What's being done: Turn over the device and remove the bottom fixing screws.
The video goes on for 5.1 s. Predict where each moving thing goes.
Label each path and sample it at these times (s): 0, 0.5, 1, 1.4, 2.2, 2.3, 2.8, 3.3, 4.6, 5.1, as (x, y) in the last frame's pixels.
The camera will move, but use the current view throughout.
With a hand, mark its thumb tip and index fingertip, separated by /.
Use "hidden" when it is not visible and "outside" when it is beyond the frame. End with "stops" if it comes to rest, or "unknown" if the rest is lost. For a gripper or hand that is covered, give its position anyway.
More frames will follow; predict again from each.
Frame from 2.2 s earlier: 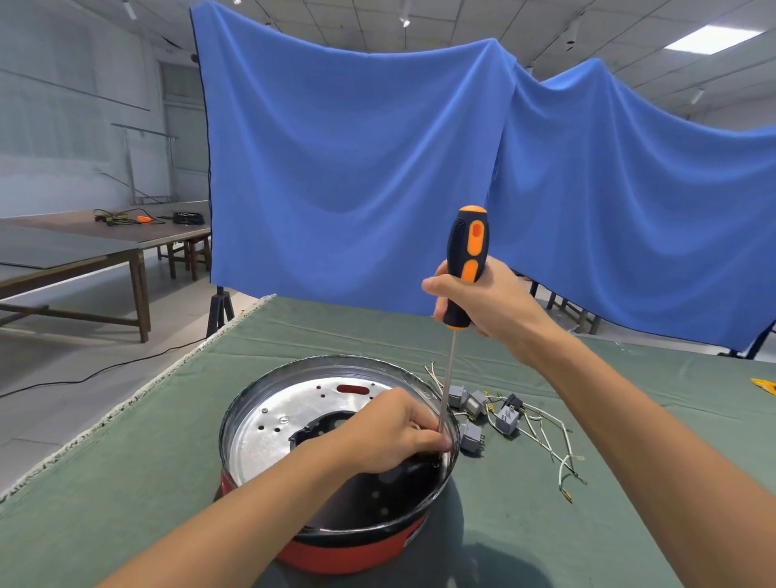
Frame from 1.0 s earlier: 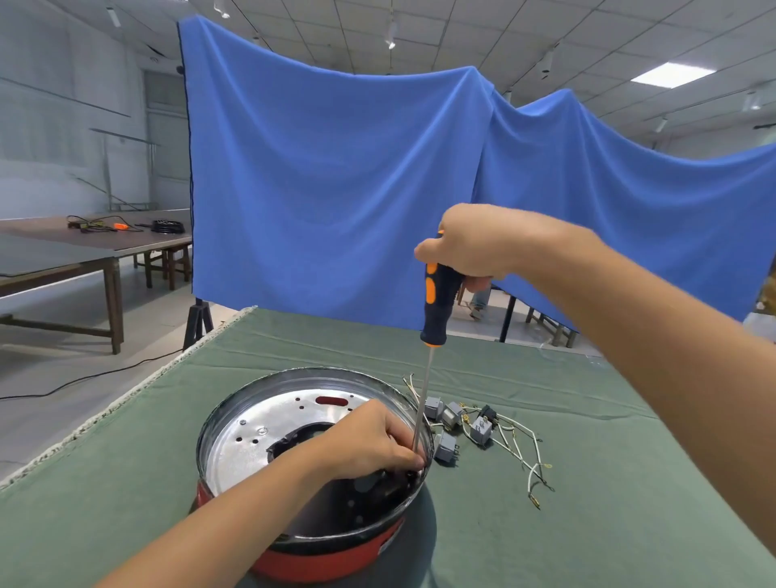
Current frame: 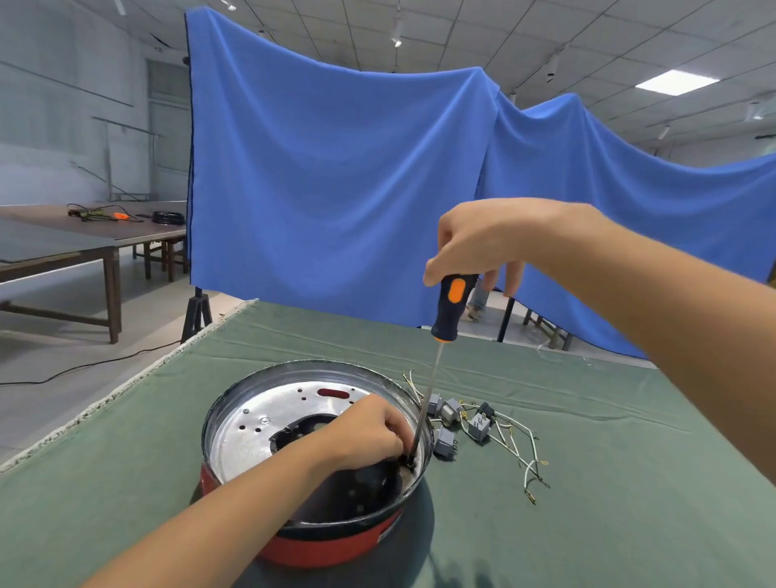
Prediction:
black and orange screwdriver: (445, 329) (455, 334) (467, 338) (449, 331) (442, 330) (439, 331) (434, 329) (431, 327) (426, 330) (435, 329)
left hand: (388, 447)/(412, 457) (387, 443)/(413, 451) (387, 436)/(398, 449) (384, 440)/(397, 452) (388, 448)/(413, 458) (391, 450)/(415, 457) (398, 459)/(415, 455) (402, 463)/(417, 457) (397, 462)/(419, 463) (401, 462)/(414, 457)
right hand: (426, 275)/(459, 277) (433, 272)/(474, 285) (463, 256)/(487, 271) (424, 270)/(462, 271) (409, 258)/(441, 262) (431, 264)/(427, 263) (415, 272)/(416, 265) (399, 248)/(419, 255) (387, 256)/(404, 253) (407, 255)/(429, 250)

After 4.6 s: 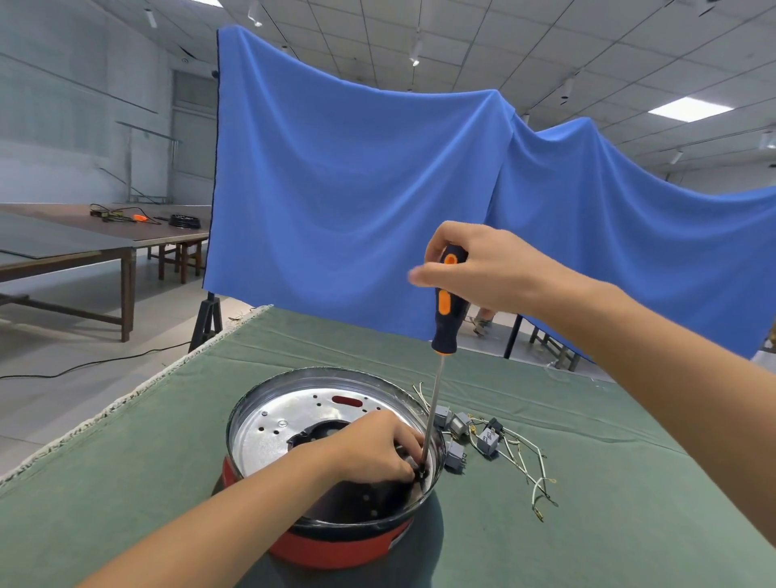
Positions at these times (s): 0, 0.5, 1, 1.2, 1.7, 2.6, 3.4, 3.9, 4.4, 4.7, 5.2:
black and orange screwdriver: (445, 342) (453, 341) (458, 340) (458, 340) (476, 345) (461, 343) (508, 341) (519, 386) (531, 377) (519, 385) (506, 391)
left hand: (409, 471)/(430, 472) (412, 470)/(425, 467) (420, 466)/(427, 460) (420, 468)/(430, 466) (427, 463)/(428, 456) (404, 456)/(427, 457) (421, 462)/(424, 460) (428, 452)/(414, 455) (419, 420)/(408, 432) (368, 379)/(370, 405) (406, 376)/(408, 397)
right hand: (412, 271)/(427, 268) (430, 270)/(450, 266) (453, 271)/(463, 266) (435, 267)/(470, 268) (478, 266)/(502, 270) (462, 290)/(460, 277) (538, 279)/(541, 286) (560, 329)/(558, 343) (586, 333)/(583, 342) (562, 387)/(562, 398) (481, 395)/(485, 406)

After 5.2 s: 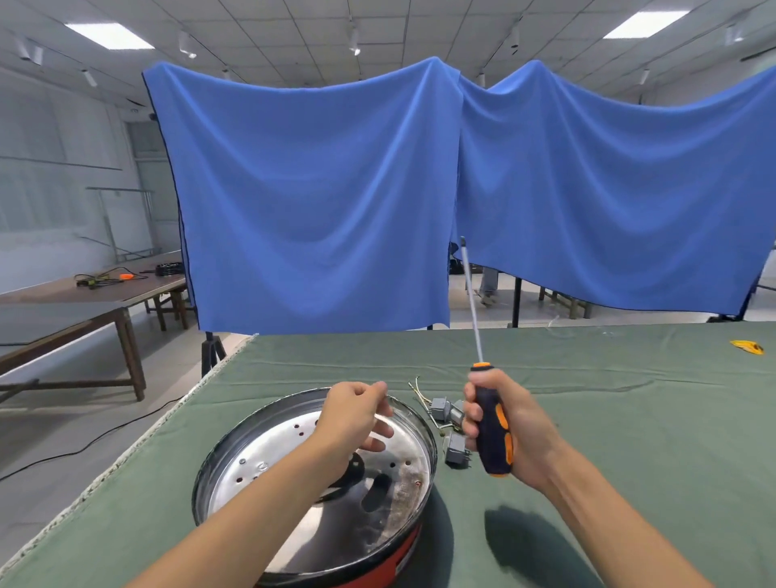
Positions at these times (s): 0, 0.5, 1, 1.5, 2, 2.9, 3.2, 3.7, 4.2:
black and orange screwdriver: (484, 376) (445, 362) (444, 363) (412, 370) (401, 377) (433, 392) (403, 355) (375, 333) (391, 321)
round red cooker base with metal plate: (315, 490) (315, 490) (315, 490) (313, 475) (316, 477) (317, 489) (317, 489) (324, 490) (334, 475)
left hand: (383, 382)/(387, 404) (410, 364)/(416, 384) (394, 363)/(397, 384) (379, 400)/(380, 383) (379, 396)/(380, 382) (382, 379)/(374, 378) (359, 364)/(351, 375) (233, 416)/(218, 426) (244, 413)/(250, 423)
right hand: (458, 386)/(465, 397) (415, 375)/(424, 380) (418, 378)/(425, 384) (400, 392)/(406, 390) (403, 387)/(409, 385) (415, 409)/(426, 409) (458, 344)/(436, 332) (377, 302)/(392, 329) (393, 286)/(411, 311)

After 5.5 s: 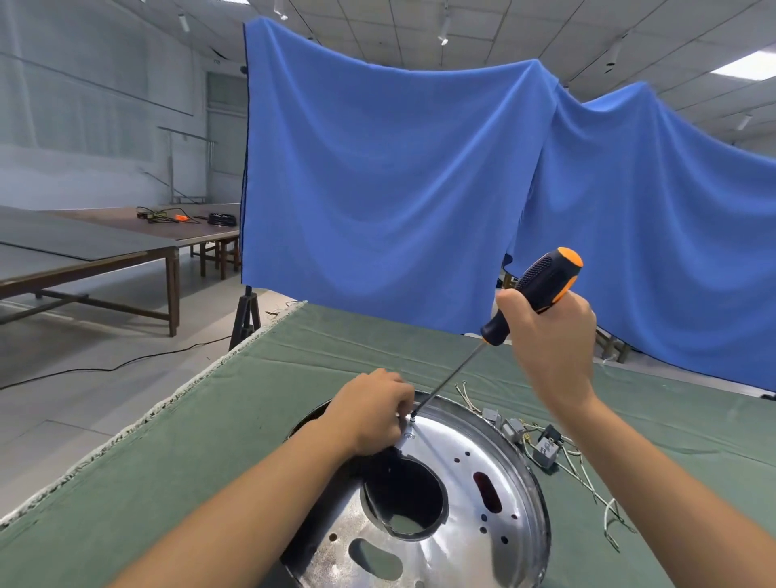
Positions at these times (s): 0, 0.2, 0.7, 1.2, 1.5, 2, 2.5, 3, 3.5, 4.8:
black and orange screwdriver: (496, 330) (498, 333) (494, 338) (495, 339) (492, 340) (465, 317) (452, 310) (449, 306) (446, 308) (454, 314)
left hand: (395, 412)/(406, 411) (397, 413)/(411, 415) (394, 413)/(410, 415) (397, 411)/(420, 407) (404, 408)/(426, 403) (391, 382)/(417, 379) (430, 385)/(437, 399) (430, 384)/(433, 397) (431, 387)/(425, 401) (396, 413)/(413, 414)
right hand: (507, 295)/(522, 320) (508, 298)/(530, 324) (503, 304)/(519, 329) (503, 306)/(518, 326) (501, 307)/(519, 329) (460, 284)/(485, 300) (439, 288)/(463, 290) (451, 237)/(472, 251) (448, 233)/(466, 246) (442, 244)/(476, 261)

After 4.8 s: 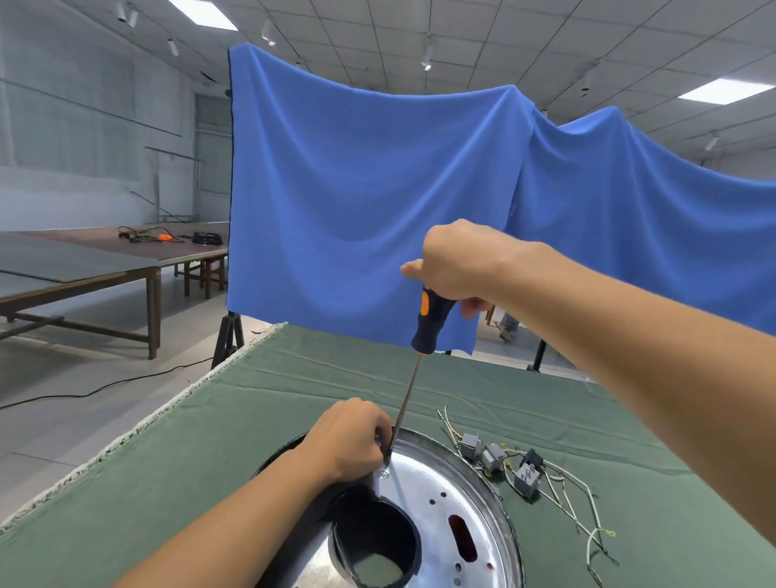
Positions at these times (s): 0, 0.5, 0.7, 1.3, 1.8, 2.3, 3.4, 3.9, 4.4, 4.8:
black and orange screwdriver: (424, 341) (427, 337) (436, 339) (445, 342) (450, 348) (438, 339) (434, 341) (424, 340) (425, 338) (428, 336)
left hand: (370, 444)/(389, 444) (369, 445)/(387, 449) (370, 448)/(389, 449) (374, 448)/(390, 446) (375, 445)/(393, 443) (376, 447)/(391, 443) (379, 447)/(390, 440) (381, 444)/(389, 444) (381, 445)/(389, 444) (390, 447)/(391, 442)
right hand: (412, 268)/(446, 286) (439, 275)/(435, 287) (416, 279)/(455, 280) (442, 259)/(474, 270) (452, 285)/(440, 266) (444, 296)/(439, 292) (431, 297)/(419, 275) (392, 261)/(419, 286) (432, 284)/(428, 279) (431, 283)/(433, 276)

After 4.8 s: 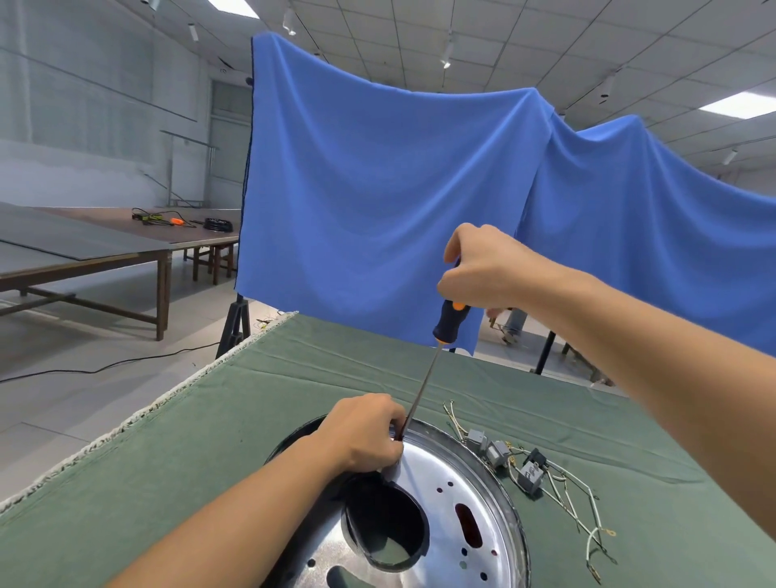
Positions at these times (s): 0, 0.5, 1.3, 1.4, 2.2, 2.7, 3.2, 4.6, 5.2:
black and orange screwdriver: (446, 330) (449, 334) (466, 339) (464, 339) (463, 340) (476, 346) (527, 351) (522, 316) (504, 368)
round red cooker base with metal plate: (392, 527) (391, 528) (391, 528) (391, 528) (391, 527) (390, 524) (389, 524) (405, 499) (405, 499)
small metal screw: hidden hidden hidden hidden hidden hidden hidden (470, 292) (455, 332)
left hand: (399, 436)/(401, 431) (393, 436)/(400, 433) (387, 436)/(402, 434) (388, 436)/(403, 434) (394, 436)/(403, 433) (402, 434)/(404, 429) (400, 427)/(401, 431) (462, 285)/(470, 292) (453, 330)/(458, 339)
right hand: (453, 279)/(454, 272) (448, 257)/(463, 253) (473, 290)/(476, 288) (461, 275)/(477, 289) (470, 274)/(478, 272) (489, 289)/(489, 275) (564, 303)/(569, 287) (478, 287)/(482, 296) (453, 326)/(461, 336)

